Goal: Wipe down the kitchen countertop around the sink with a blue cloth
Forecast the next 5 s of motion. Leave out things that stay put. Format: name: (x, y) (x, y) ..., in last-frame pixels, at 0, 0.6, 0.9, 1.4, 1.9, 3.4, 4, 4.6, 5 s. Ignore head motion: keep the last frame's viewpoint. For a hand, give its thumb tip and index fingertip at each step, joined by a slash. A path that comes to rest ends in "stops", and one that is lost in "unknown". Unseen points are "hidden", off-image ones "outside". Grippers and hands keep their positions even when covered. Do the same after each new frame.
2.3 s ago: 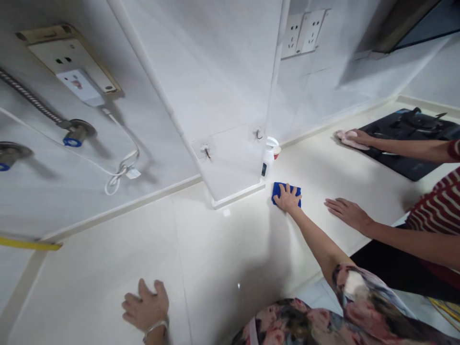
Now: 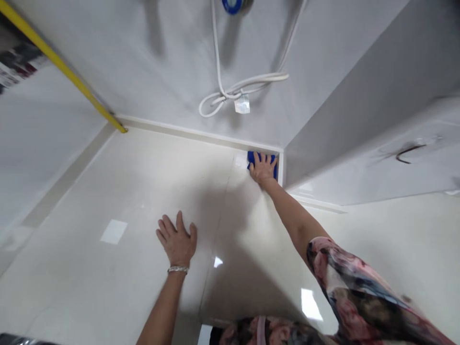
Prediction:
blue cloth: (263, 164) (263, 240) (315, 267) (292, 234) (199, 192) (228, 201) (175, 241) (311, 252) (247, 230)
left hand: (191, 225)/(178, 213) (191, 223)/(178, 212) (184, 231)/(176, 218) (140, 258)/(123, 247) (141, 257)/(124, 249) (137, 262)/(126, 251) (133, 265)/(126, 251) (131, 262)/(122, 249) (135, 262)/(126, 250)
right hand: (251, 163)/(255, 153) (252, 252)/(249, 232) (305, 273)/(298, 254) (279, 234)/(284, 217) (185, 203)/(183, 185) (215, 211)/(210, 196) (173, 266)/(152, 264) (301, 256)/(306, 235) (234, 234)/(240, 213)

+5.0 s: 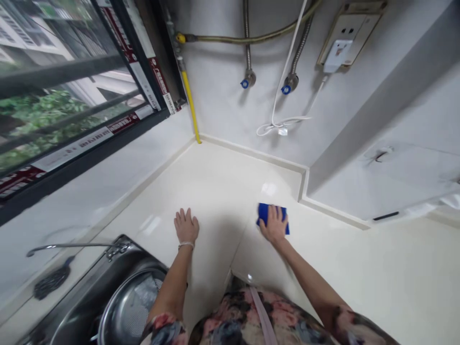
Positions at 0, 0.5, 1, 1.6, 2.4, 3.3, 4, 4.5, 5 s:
blue cloth: (273, 218) (258, 250) (282, 217) (212, 234) (226, 269) (148, 228) (162, 189) (134, 219) hidden
left hand: (194, 217)/(189, 209) (193, 267)/(187, 254) (196, 266)/(188, 254) (196, 264)/(189, 252) outside outside outside outside outside
right hand: (262, 218)/(269, 204) (252, 262)/(247, 244) (272, 219)/(278, 204) (203, 249)/(200, 230) (228, 282)/(215, 266) (142, 240)/(136, 230) (158, 197)/(157, 188) (131, 230)/(123, 219) unknown

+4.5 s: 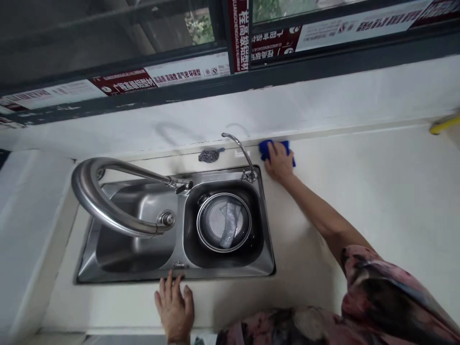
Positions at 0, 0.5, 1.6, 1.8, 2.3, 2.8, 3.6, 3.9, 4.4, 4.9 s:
blue cloth: (276, 151) hidden (290, 277) (305, 284) (279, 171) (276, 184) (296, 248) (281, 183) (284, 225) (257, 292)
left hand: (184, 288)/(182, 274) (181, 290)/(180, 277) (187, 289)/(183, 271) (167, 299)/(157, 285) (162, 292)/(140, 292) (162, 292)/(141, 291) (167, 290)/(145, 289) (169, 287)/(145, 289) (166, 290)/(146, 288) (169, 288)/(149, 288)

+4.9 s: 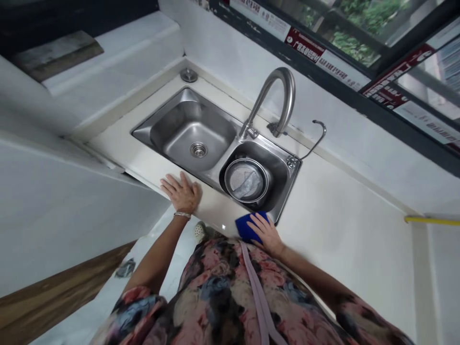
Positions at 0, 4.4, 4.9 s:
blue cloth: (252, 227) hidden (260, 241)

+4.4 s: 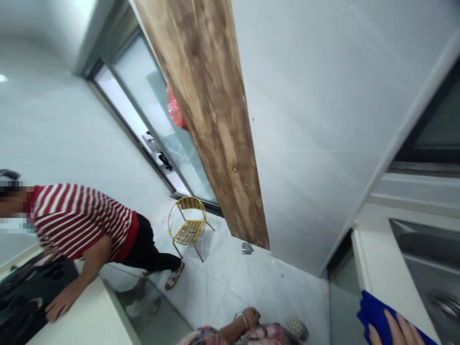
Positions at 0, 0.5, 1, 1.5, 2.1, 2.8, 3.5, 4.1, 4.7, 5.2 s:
blue cloth: hidden outside outside (390, 260) outside hidden hidden hidden hidden hidden

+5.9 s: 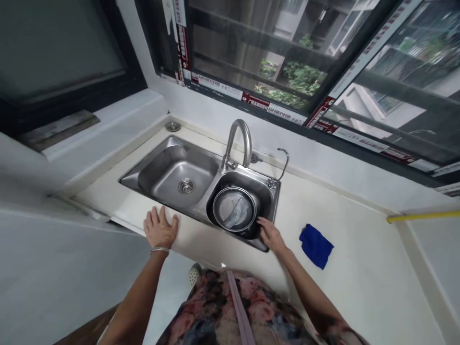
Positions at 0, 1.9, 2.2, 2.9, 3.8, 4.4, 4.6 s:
gray dishrag: (237, 212) (229, 219) (240, 212) (255, 199) (259, 220) (256, 214) (257, 215)
right hand: (264, 229)/(257, 221) (227, 228)/(227, 221) (239, 214)/(236, 206) (254, 182)/(255, 193) (256, 203)/(259, 210) (261, 198)/(253, 208) (261, 203)/(256, 206)

